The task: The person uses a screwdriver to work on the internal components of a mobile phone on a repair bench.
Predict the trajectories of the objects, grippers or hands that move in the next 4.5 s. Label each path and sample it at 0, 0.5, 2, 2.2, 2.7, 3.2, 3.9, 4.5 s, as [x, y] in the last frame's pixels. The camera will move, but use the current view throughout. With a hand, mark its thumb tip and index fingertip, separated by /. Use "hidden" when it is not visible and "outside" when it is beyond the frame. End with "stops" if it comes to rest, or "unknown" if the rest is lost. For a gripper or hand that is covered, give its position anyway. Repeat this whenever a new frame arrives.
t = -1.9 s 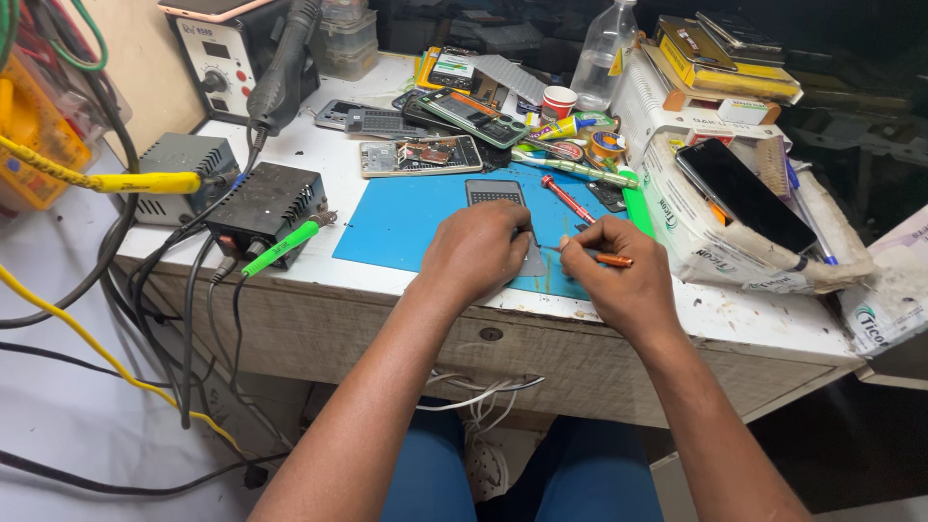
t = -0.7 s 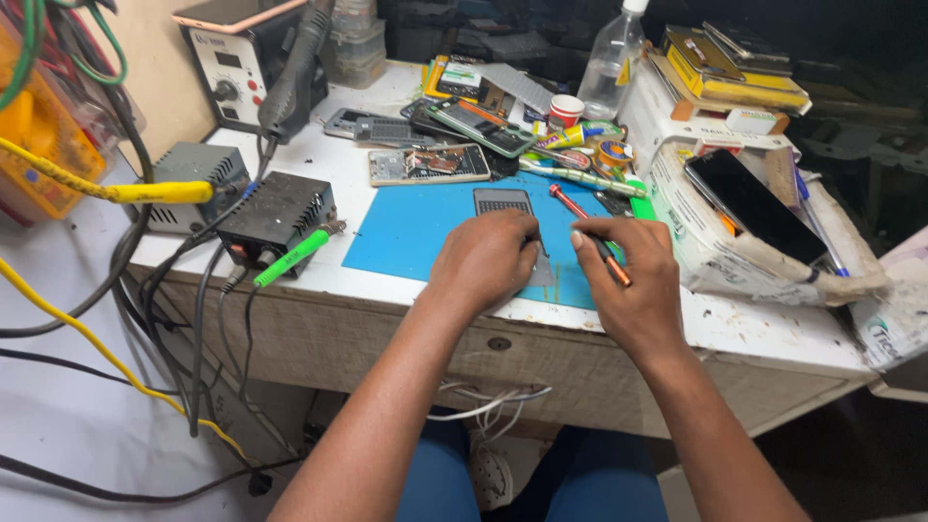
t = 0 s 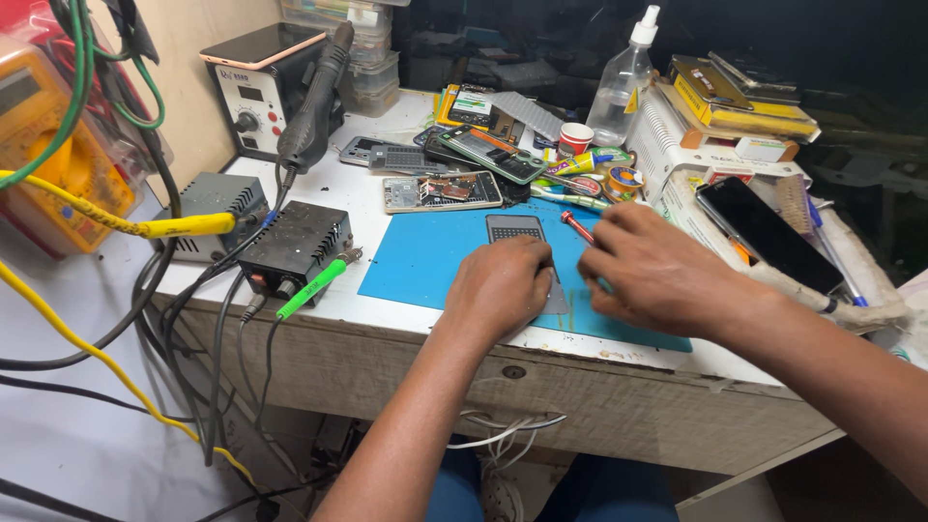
orange precision screwdriver: [626, 285] [653, 268] [618, 306] [615, 301] [617, 304] [627, 302] [611, 301] [624, 302]
left hand: [547, 271]/[544, 265] [546, 269]/[547, 261] [550, 275]/[549, 263] [551, 275]/[547, 263] [552, 274]/[548, 264] [551, 276]/[549, 262] [553, 273]/[547, 265] [551, 280]/[571, 274]
right hand: [596, 293]/[590, 270] [614, 251]/[618, 227] [583, 293]/[589, 298] [582, 289]/[586, 295] [585, 289]/[591, 297] [600, 272]/[603, 276] [585, 281]/[593, 289] [595, 279]/[598, 290]

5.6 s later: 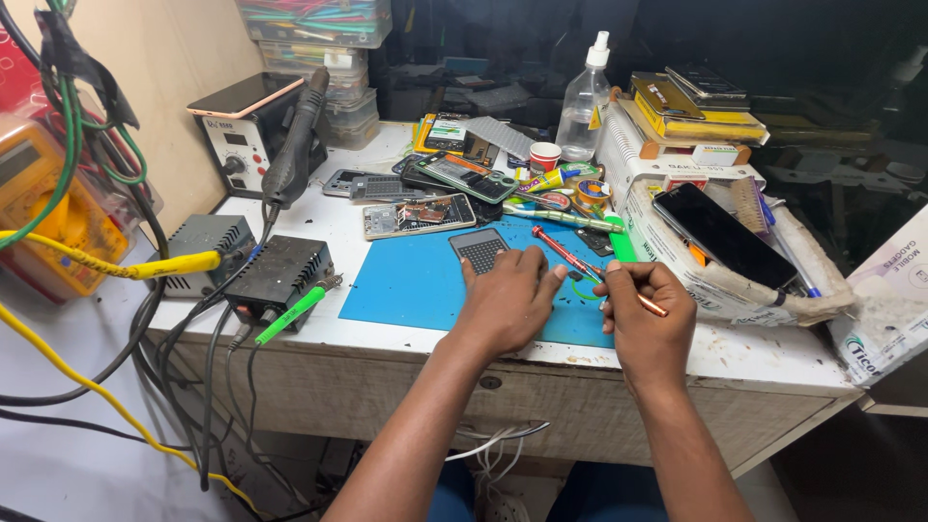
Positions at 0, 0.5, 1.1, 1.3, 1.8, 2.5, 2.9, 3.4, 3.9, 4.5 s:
orange precision screwdriver: [638, 297] [598, 312] [588, 313] [586, 315] [585, 315] [581, 318] [575, 313] [580, 315] stops
left hand: [559, 272]/[538, 274] [518, 300]/[517, 261] [518, 293]/[519, 279] stops
right hand: [613, 267]/[608, 275] [564, 297]/[565, 298] [554, 305]/[557, 309] [551, 308]/[556, 313] [551, 305]/[557, 312] stops

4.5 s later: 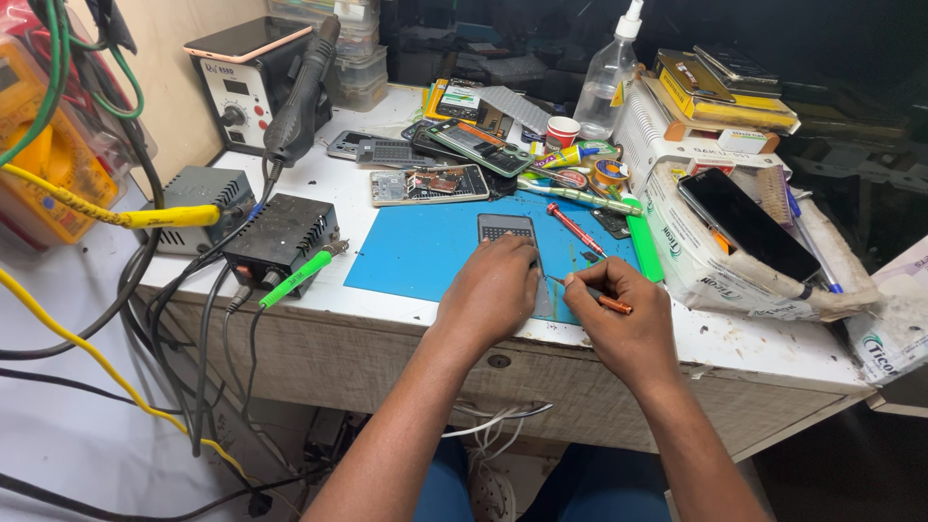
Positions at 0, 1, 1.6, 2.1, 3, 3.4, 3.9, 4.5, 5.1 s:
orange precision screwdriver: [603, 299] [653, 291] [655, 291] [647, 290] [625, 277] [620, 288] [607, 284] [590, 282] [602, 287]
gray phone back panel: [512, 258] [509, 259] [510, 260] [515, 262] [531, 275] [513, 255] stops
left hand: [536, 274]/[535, 260] [532, 274]/[535, 259] [577, 283]/[577, 237] [550, 286]/[569, 274] [535, 226]/[528, 227] [539, 257]/[536, 237] [537, 259]/[537, 250] stops
right hand: [567, 282]/[575, 293] [621, 263]/[621, 270] [625, 265]/[624, 271] [609, 274]/[607, 286] [590, 263]/[584, 261] [580, 280]/[580, 282] [571, 276]/[575, 282] [561, 274]/[566, 273] [566, 275]/[571, 281]

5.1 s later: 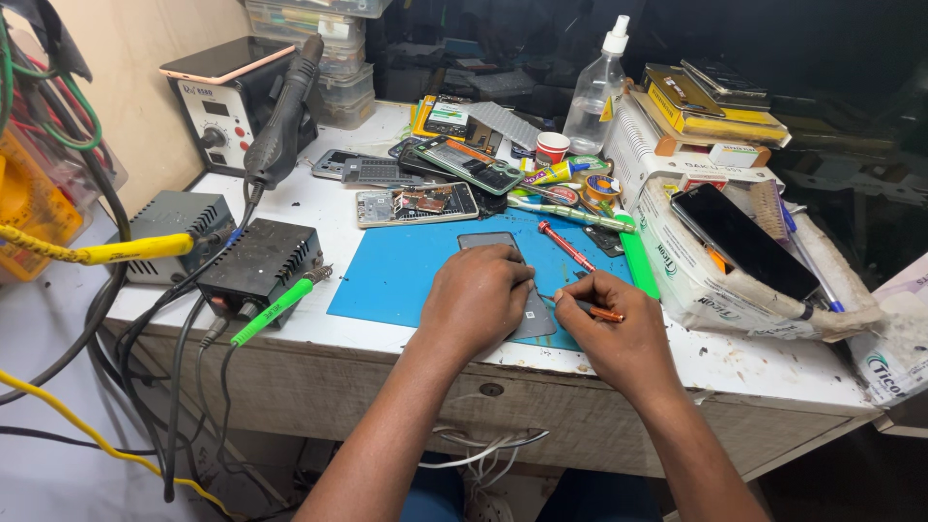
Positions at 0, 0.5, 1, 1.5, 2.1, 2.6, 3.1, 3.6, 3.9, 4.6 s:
orange precision screwdriver: [596, 312] [597, 309] [594, 308] [597, 306] [595, 307] [787, 230] [794, 228] [624, 317] [592, 313] [601, 311]
right hand: [559, 300]/[564, 305] [558, 297]/[564, 306] [557, 299]/[562, 304] [559, 293]/[564, 301] [557, 296]/[563, 301] [712, 225]/[762, 209] [715, 262]/[788, 216] [591, 296]/[576, 281] [559, 304]/[558, 297] [563, 297]/[571, 298]

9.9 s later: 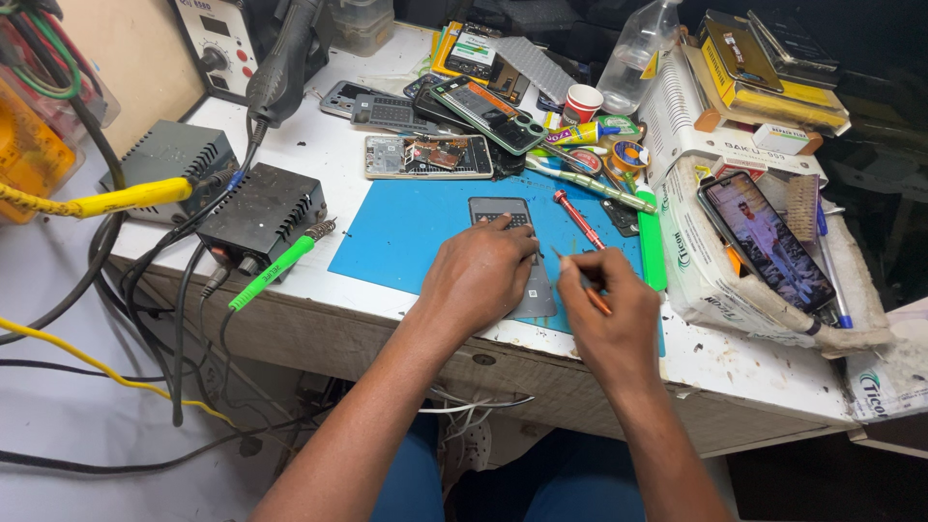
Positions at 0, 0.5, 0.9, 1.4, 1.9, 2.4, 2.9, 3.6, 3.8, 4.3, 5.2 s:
orange precision screwdriver: [590, 291] [588, 293] [616, 281] [645, 266] [673, 251] [599, 285] [596, 287] [592, 283] [588, 279] [593, 285] [596, 285]
right hand: [564, 265]/[568, 272] [562, 268]/[568, 278] [591, 254]/[598, 237] [550, 267]/[562, 249] [637, 231]/[639, 192] [564, 272]/[568, 268] [561, 268]/[565, 275] [559, 267]/[565, 274] [556, 261]/[562, 264] [559, 269]/[563, 272] [562, 268]/[565, 274]

